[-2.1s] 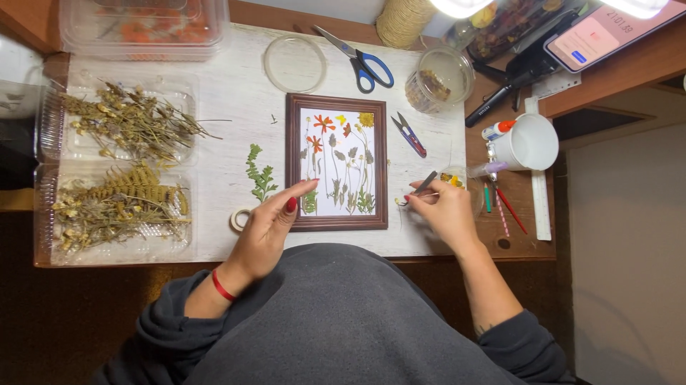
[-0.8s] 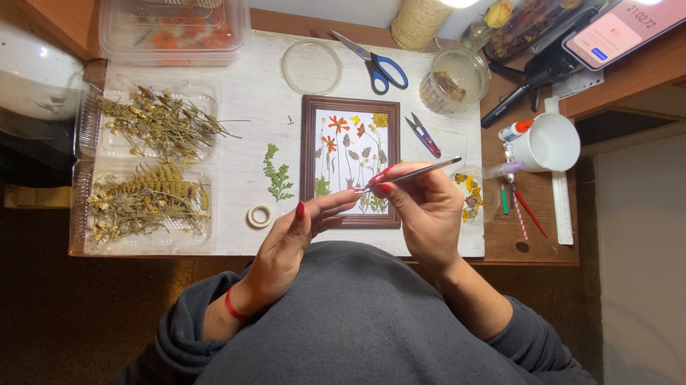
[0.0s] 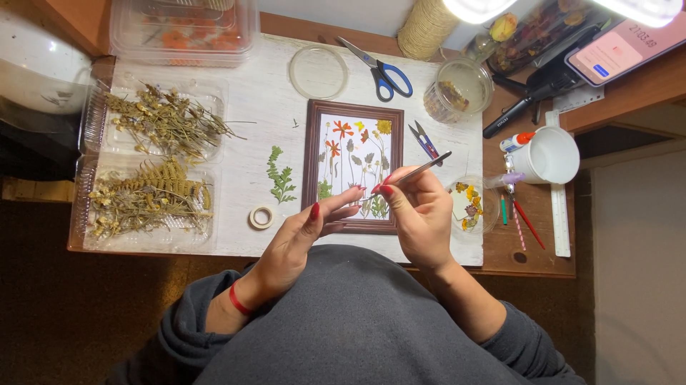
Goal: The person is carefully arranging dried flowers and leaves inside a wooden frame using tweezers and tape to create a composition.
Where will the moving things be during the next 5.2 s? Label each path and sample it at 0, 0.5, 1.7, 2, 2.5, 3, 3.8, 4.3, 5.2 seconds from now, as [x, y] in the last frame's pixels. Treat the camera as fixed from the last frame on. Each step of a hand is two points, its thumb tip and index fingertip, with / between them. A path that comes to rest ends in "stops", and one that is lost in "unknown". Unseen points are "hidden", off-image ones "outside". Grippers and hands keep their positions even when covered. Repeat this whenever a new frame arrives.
metal tweezers: [412, 173] [397, 159] [392, 162] [376, 137] [361, 132] [352, 133] stops
small dried daisy with thin stem: [357, 201] [350, 187] [344, 190] hidden hidden hidden hidden hidden hidden
left hand: [315, 209]/[357, 192] [304, 201]/[347, 186] [316, 206]/[338, 179] [326, 218]/[328, 183] [335, 218]/[341, 185] [347, 217]/[349, 183] [352, 215]/[350, 180] stops
right hand: [385, 189]/[389, 181] [378, 172]/[379, 165] [372, 173]/[373, 170] [369, 153]/[371, 149] [357, 148]/[356, 141] [350, 149]/[351, 141] [346, 149]/[350, 140] [344, 151]/[349, 141] [345, 147]/[355, 143]

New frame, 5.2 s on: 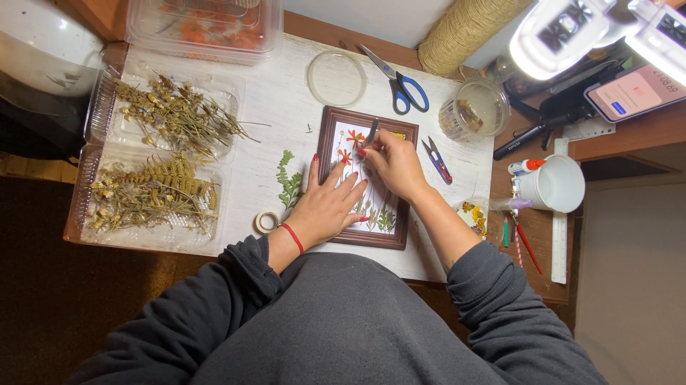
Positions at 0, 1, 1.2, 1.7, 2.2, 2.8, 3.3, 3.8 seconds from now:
metal tweezers: [369, 139] [367, 141] [367, 141] [366, 143] [369, 144] [454, 204] [443, 218] [414, 170]
small dried daisy with thin stem: [421, 229] [421, 229] [421, 229] [421, 229] [421, 229] [421, 229] [428, 228] [387, 186]
left hand: [365, 220]/[362, 182] [366, 221]/[362, 184] [367, 221]/[363, 183] [368, 220]/[360, 182] [368, 220]/[362, 181] [339, 225]/[331, 184] [343, 219]/[332, 180] [328, 206]/[328, 182]
right hand: [363, 151]/[372, 148] [362, 156]/[366, 151] [362, 157]/[366, 151] [362, 157]/[366, 150] [364, 157]/[369, 151] [443, 210]/[448, 208] [433, 224]/[438, 226] [399, 180]/[404, 185]

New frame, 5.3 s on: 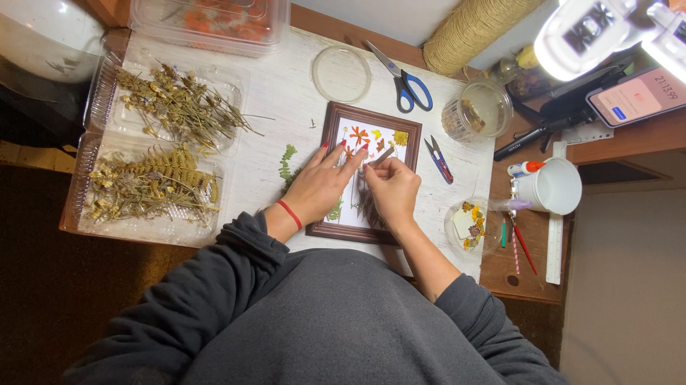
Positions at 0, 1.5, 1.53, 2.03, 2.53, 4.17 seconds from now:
metal tweezers: [379, 159] [420, 192] [420, 192] [422, 196] [409, 188] [397, 190]
left hand: [332, 180]/[364, 146] [347, 177]/[373, 153] [346, 177]/[374, 153] [290, 189]/[293, 163] [298, 207]/[301, 182] unknown
right hand: [368, 166]/[374, 172] [405, 197]/[409, 194] [405, 197]/[409, 194] [406, 201]/[407, 195] [393, 198]/[393, 196] [382, 203]/[383, 199]

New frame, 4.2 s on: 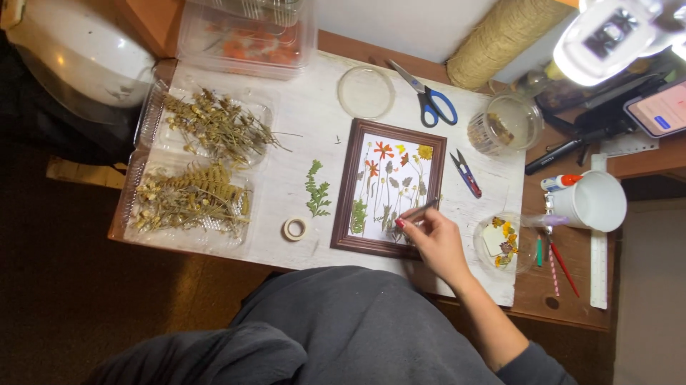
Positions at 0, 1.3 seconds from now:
metal tweezers: [416, 212] [372, 178]
right hand: [401, 225]/[402, 221] [365, 193]/[368, 188]

